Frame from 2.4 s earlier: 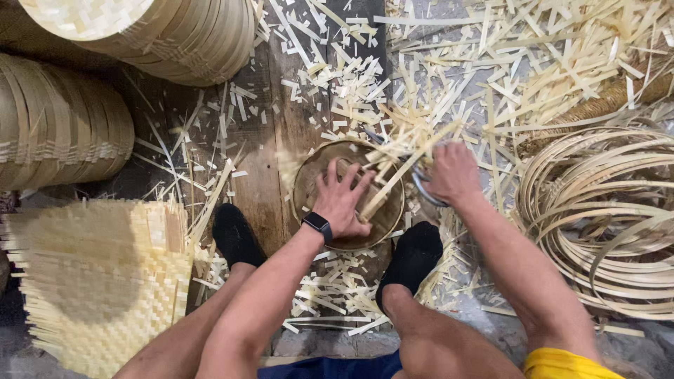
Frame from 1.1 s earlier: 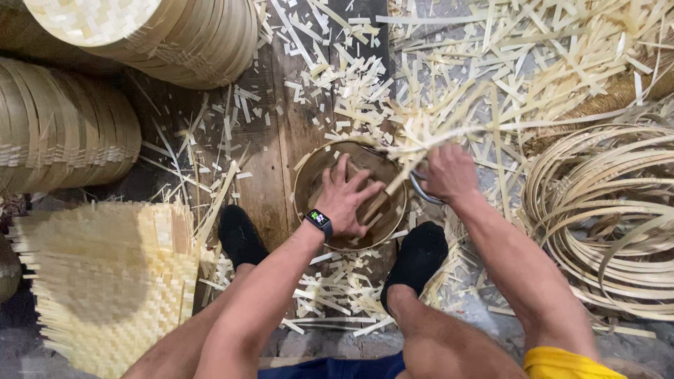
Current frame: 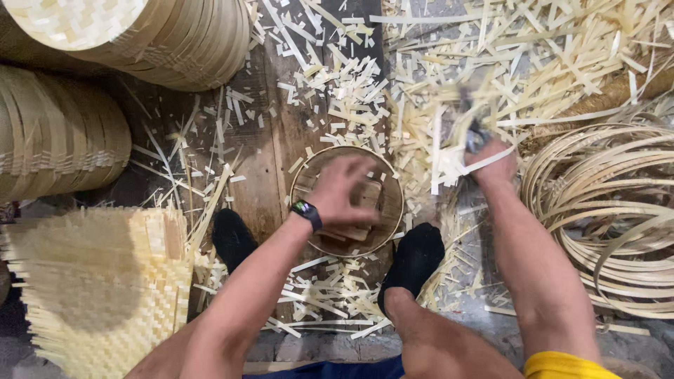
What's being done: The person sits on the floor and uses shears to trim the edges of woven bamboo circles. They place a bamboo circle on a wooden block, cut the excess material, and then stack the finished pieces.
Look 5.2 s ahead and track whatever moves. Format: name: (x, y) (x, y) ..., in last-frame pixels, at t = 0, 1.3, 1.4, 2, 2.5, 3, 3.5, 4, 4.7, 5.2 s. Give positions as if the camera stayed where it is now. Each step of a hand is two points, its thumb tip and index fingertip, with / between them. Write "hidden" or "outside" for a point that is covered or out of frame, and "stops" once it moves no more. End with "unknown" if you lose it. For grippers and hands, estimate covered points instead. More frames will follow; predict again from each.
black metal shears: (472, 126) (460, 152) stops
round wooden block: (348, 202) (355, 208) (355, 207) (351, 182) (346, 174) (373, 176) (401, 199) (397, 192) (334, 169) (334, 169)
round woven bamboo tray: (348, 202) (356, 207) (356, 205) (354, 181) (345, 172) (358, 152) (282, 152) (320, 171) (339, 165) (327, 162)
left hand: (371, 220)/(369, 162) (313, 181)/(309, 177) (312, 180)/(306, 180) (320, 214)/(324, 212) (308, 200)/(306, 183) (341, 183)/(335, 151) (221, 148)/(236, 135) (252, 140)/(265, 146) (287, 191)/(285, 191) (375, 224)/(372, 203)
right hand: (466, 155)/(483, 156) (408, 198)/(410, 194) (401, 202)/(402, 202) (398, 202)/(393, 200) (374, 216)/(423, 155) (350, 202)/(408, 142) (438, 206)/(418, 176) (435, 202)/(413, 195) (405, 214)/(400, 209) (402, 217)/(399, 209)

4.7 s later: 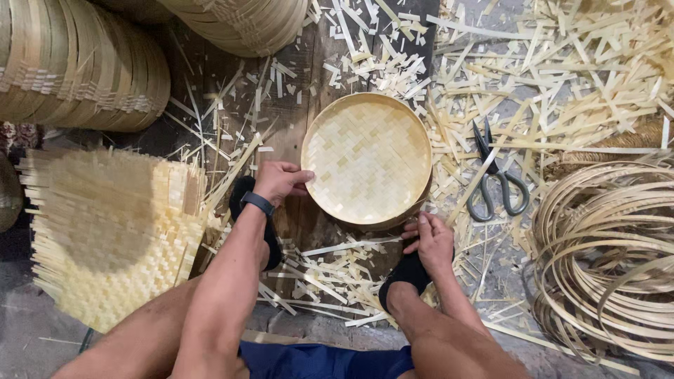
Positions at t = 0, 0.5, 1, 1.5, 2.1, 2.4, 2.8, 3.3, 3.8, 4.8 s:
round woven bamboo tray: (366, 159) (362, 150) outside outside outside outside outside stops
square woven bamboo mat: hidden hidden hidden hidden hidden hidden (92, 222) (98, 235) (107, 208) (48, 234)
left hand: (311, 175)/(308, 174) (396, 219)/(398, 198) (283, 41)/(290, 51) outside outside outside (189, 213)/(133, 185) (132, 235)/(136, 232) (208, 241)/(141, 221) (75, 272)/(48, 283)
right hand: (422, 218)/(416, 213) (418, 220)/(417, 212) (416, 209)/(414, 204) (415, 206)/(415, 201) (418, 204)/(418, 199) (420, 204)/(419, 199) (424, 196)/(422, 195) (408, 209)/(408, 202) (412, 201)/(411, 195) (404, 195)/(401, 189)

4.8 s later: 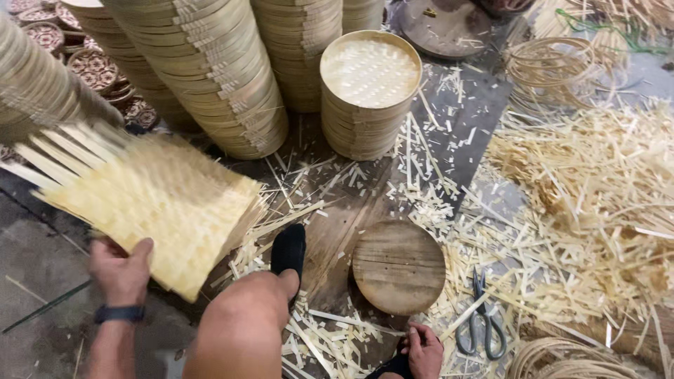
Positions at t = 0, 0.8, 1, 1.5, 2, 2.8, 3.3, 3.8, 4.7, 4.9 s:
square woven bamboo mat: (153, 205) (441, 252) (428, 267) (433, 265) (430, 272) (430, 275) (433, 275) (456, 276) stops
left hand: (149, 243)/(125, 239) (391, 234)/(389, 223) (378, 253)/(375, 242) (380, 253)/(366, 232) (387, 324)/(383, 325) (393, 321)/(385, 325) (399, 326)/(386, 333) (397, 368)/(386, 369) outside/(384, 373) (427, 353)/(423, 347)
right hand: (411, 326)/(409, 321) (461, 304)/(463, 301) (455, 304)/(457, 303) (453, 310)/(454, 307) (449, 308)/(450, 306) outside unknown

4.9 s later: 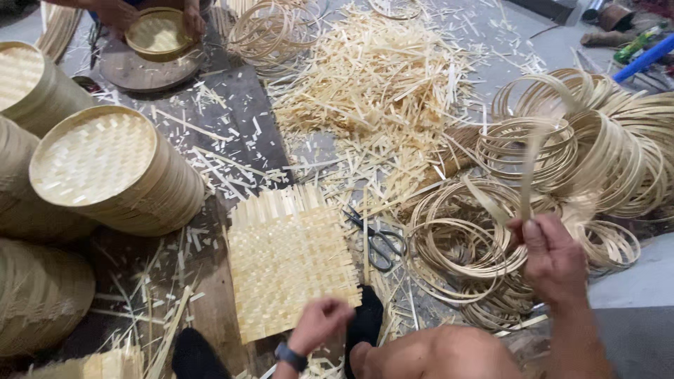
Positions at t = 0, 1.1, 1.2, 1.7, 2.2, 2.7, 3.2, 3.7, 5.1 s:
thin bamboo hoop: (516, 195) (309, 258) (311, 259) (322, 309) (331, 319) (286, 249) (282, 233) (297, 257) (304, 272)
left hand: (345, 310)/(342, 307) (248, 219)/(244, 245) (247, 223)/(244, 248) (251, 226)/(275, 261) (261, 227)/(275, 264) (201, 227)/(220, 232) (203, 221)/(214, 235) (240, 264)/(242, 267) (256, 288)/(250, 285)
right hand: (532, 224)/(518, 230) (341, 184)/(361, 200) (337, 186)/(361, 201) (275, 255)/(282, 245) (281, 258)/(286, 250) (343, 188)/(329, 199) (349, 194)/(338, 217) (343, 237)/(346, 233) (347, 257)/(351, 253)

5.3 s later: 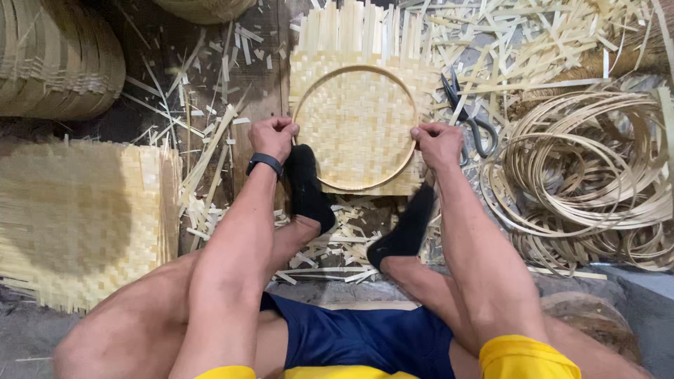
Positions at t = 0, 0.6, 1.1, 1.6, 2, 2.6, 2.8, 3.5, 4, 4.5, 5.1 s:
black metal shears: (463, 116) (463, 116) (463, 116) (463, 116) (463, 116) (463, 116) (463, 116) (463, 116) (452, 129) (448, 177) (416, 126)
square woven bamboo mat: (358, 111) (362, 104) (364, 104) (366, 100) (367, 91) (366, 116) (371, 121) (426, 51) (355, 118) (348, 116) (348, 121)
thin bamboo hoop: (355, 128) (363, 127) (365, 129) (366, 128) (364, 125) (359, 136) (364, 138) (396, 65) (343, 129) (337, 132) (341, 136)
left hand: (294, 126)/(288, 122) (343, 80)/(338, 63) (360, 70)/(358, 66) (365, 66)/(362, 64) (367, 65)/(365, 64) (349, 64)/(335, 84) (326, 62)/(320, 86) (371, 119)/(351, 87) (355, 173)/(351, 100) (362, 156)/(338, 91) (362, 165)/(346, 98)
right hand: (414, 130)/(419, 128) (343, 196)/(341, 140) (334, 196)/(334, 152) (323, 188)/(330, 150) (341, 137)/(349, 113) (397, 77)/(395, 91) (405, 80)/(403, 101) (514, 141)/(510, 138) (444, 159)/(453, 149) (439, 190)/(452, 186) (417, 140)/(437, 131)

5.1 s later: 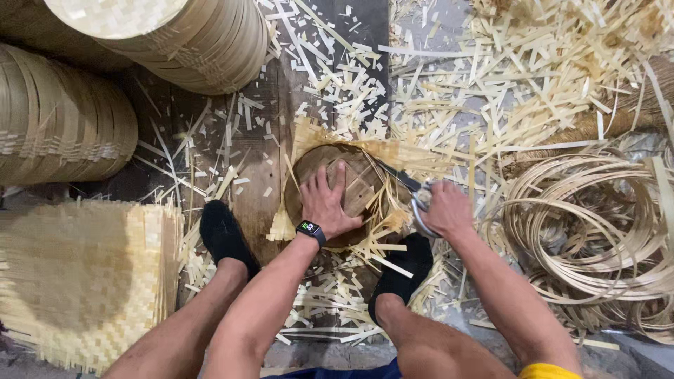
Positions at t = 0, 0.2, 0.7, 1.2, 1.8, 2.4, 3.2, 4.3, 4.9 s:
black metal shears: (412, 186) (404, 182) (407, 180) (399, 166) (411, 169) (398, 163) (413, 180) (412, 171) (422, 184)
round wooden block: (335, 195) (337, 196) (335, 192) (337, 188) (339, 192) (340, 193) (346, 205) stops
square woven bamboo mat: (337, 192) (337, 194) (335, 189) (337, 185) (339, 190) (340, 191) (344, 203) stops
thin bamboo hoop: (336, 196) (337, 198) (335, 193) (337, 189) (339, 193) (340, 194) (346, 205) stops
left hand: (358, 223)/(341, 161) (354, 229)/(348, 166) (370, 209)/(335, 158) (370, 209)/(344, 152) (350, 230)/(362, 173) (374, 200)/(339, 157) (350, 243)/(372, 192) (367, 231)/(355, 172) (372, 221)/(339, 166)
right hand: (414, 198)/(435, 189) (411, 191)/(430, 184) (411, 193)/(414, 185) (413, 174)/(417, 166) (408, 177)/(418, 173) (415, 177)/(423, 161) (414, 185)/(430, 177) (430, 179)/(432, 172) (432, 183)/(435, 179)

